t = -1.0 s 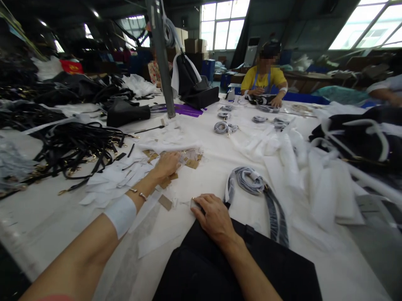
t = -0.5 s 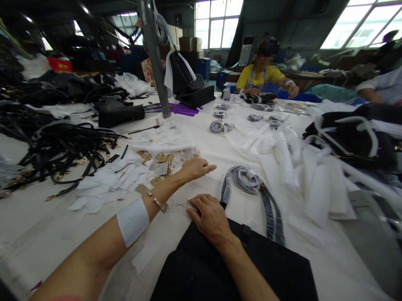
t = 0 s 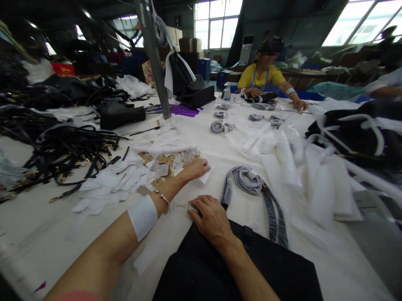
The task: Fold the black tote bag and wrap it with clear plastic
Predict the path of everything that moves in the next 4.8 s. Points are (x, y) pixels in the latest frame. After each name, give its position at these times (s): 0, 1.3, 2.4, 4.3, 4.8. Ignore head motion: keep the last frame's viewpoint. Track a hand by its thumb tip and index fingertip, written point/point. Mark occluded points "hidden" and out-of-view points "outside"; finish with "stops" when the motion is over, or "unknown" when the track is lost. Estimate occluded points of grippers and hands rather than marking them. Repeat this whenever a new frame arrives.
left hand: (208, 168)/(206, 172) (186, 154)/(184, 156) (203, 164)/(204, 158) unknown

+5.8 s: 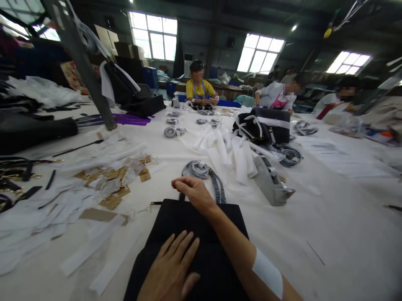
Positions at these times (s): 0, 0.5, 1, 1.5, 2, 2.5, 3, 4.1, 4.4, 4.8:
translucent plastic wrap strip: (222, 152) (222, 152) (227, 130) (192, 243) (229, 257) (189, 250) (227, 244) (236, 237) (242, 252) (245, 252)
left hand: (194, 270)/(201, 243) (209, 252)/(219, 245) (199, 237)/(205, 225) (174, 229)/(179, 221) (170, 226)/(172, 222) (203, 264)/(202, 245) (171, 235)/(179, 225) (176, 221)/(175, 219) (173, 224)/(171, 225) (164, 221)/(161, 225)
right hand: (178, 184)/(174, 184) (220, 161)/(224, 156) (236, 151)/(232, 155) (229, 277)/(230, 266) outside (209, 268)/(200, 234) (279, 259)/(269, 241) (187, 246)/(182, 230) (178, 248)/(186, 234) (199, 238)/(201, 233)

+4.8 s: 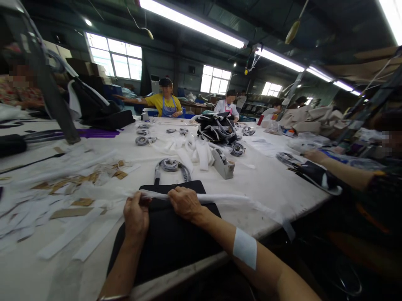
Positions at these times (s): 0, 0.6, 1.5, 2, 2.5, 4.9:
translucent plastic wrap strip: (201, 198) (189, 199) (233, 208) (168, 258) (212, 210) (177, 198)
left hand: (143, 191)/(141, 193) (71, 201)/(66, 205) (142, 236)/(149, 241) unknown
right hand: (171, 199)/(173, 198) (195, 193)/(200, 198) (183, 235)/(191, 234) (167, 254)/(175, 249) (151, 252)/(160, 244) unknown

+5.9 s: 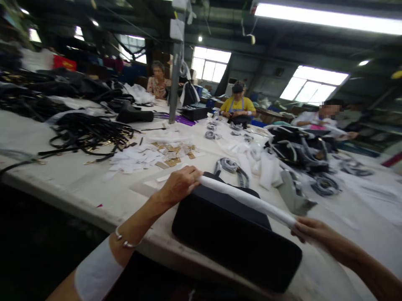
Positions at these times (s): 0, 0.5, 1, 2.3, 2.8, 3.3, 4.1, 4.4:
black tote bag: (232, 234) (232, 234) (232, 234) (229, 218) (227, 220) (230, 221) (236, 193) (237, 191)
translucent plastic wrap strip: (248, 201) (238, 195) (234, 211) (303, 229) stops
left hand: (200, 182)/(203, 176) (200, 187)/(200, 178) (198, 192)/(197, 193) (194, 193)/(196, 189) (178, 211)/(200, 201) (188, 204)/(199, 197) (213, 175)/(202, 169) (214, 174)/(218, 170)
right hand: (293, 221)/(296, 235) (308, 218)/(309, 223) (295, 232)/(286, 222) (270, 229)/(276, 228) (291, 266)/(266, 233) (282, 279)/(268, 235) (267, 198)/(269, 216) (262, 193)/(269, 215)

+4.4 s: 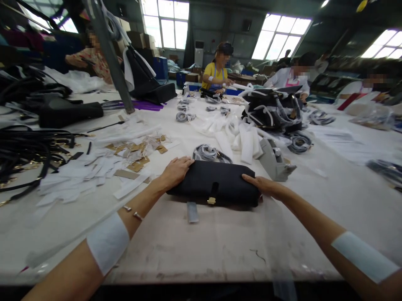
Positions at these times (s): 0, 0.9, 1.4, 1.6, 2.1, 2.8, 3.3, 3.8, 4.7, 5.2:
black tote bag: (215, 182) (213, 192) (209, 190) stops
translucent plastic wrap strip: (276, 242) (276, 242) (276, 242) (276, 242) (276, 242) (276, 242) (259, 190) (291, 189) (270, 179) (238, 189)
left hand: (188, 167)/(193, 160) (195, 184)/(194, 182) (218, 210)/(224, 189) (222, 216)/(226, 189) (218, 213)/(225, 206) (217, 194)/(220, 189) (218, 190)/(220, 188) (218, 190)/(220, 189) (218, 192)/(219, 190) (214, 188)/(216, 189)
right hand: (242, 174)/(252, 194) (217, 221)/(206, 202) (212, 215)/(210, 189) (215, 213)/(211, 190) (220, 192)/(213, 186) (253, 199)/(246, 193) (265, 187)/(261, 186) (294, 184)/(296, 175) (273, 185)/(269, 180) (215, 186)/(212, 180)

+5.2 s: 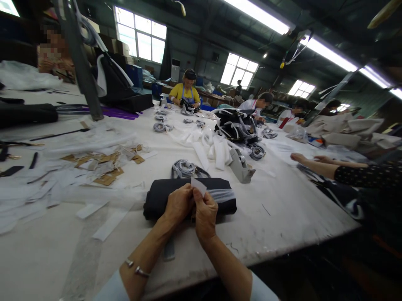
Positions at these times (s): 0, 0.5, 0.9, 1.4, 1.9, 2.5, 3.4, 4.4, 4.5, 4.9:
black tote bag: (190, 199) (194, 197) (197, 198) (197, 199) (193, 198) (198, 201) (200, 201) (199, 198) stops
translucent plastic wrap strip: (215, 193) (217, 197) (217, 199) (214, 200) (209, 197) (209, 199) (210, 197) (203, 206) (203, 205) (205, 192)
right hand: (196, 190)/(193, 185) (187, 201)/(182, 189) (181, 199)/(180, 183) (166, 207)/(174, 188) (171, 210)/(179, 188) (177, 220)/(176, 196) (177, 220)/(176, 196) stops

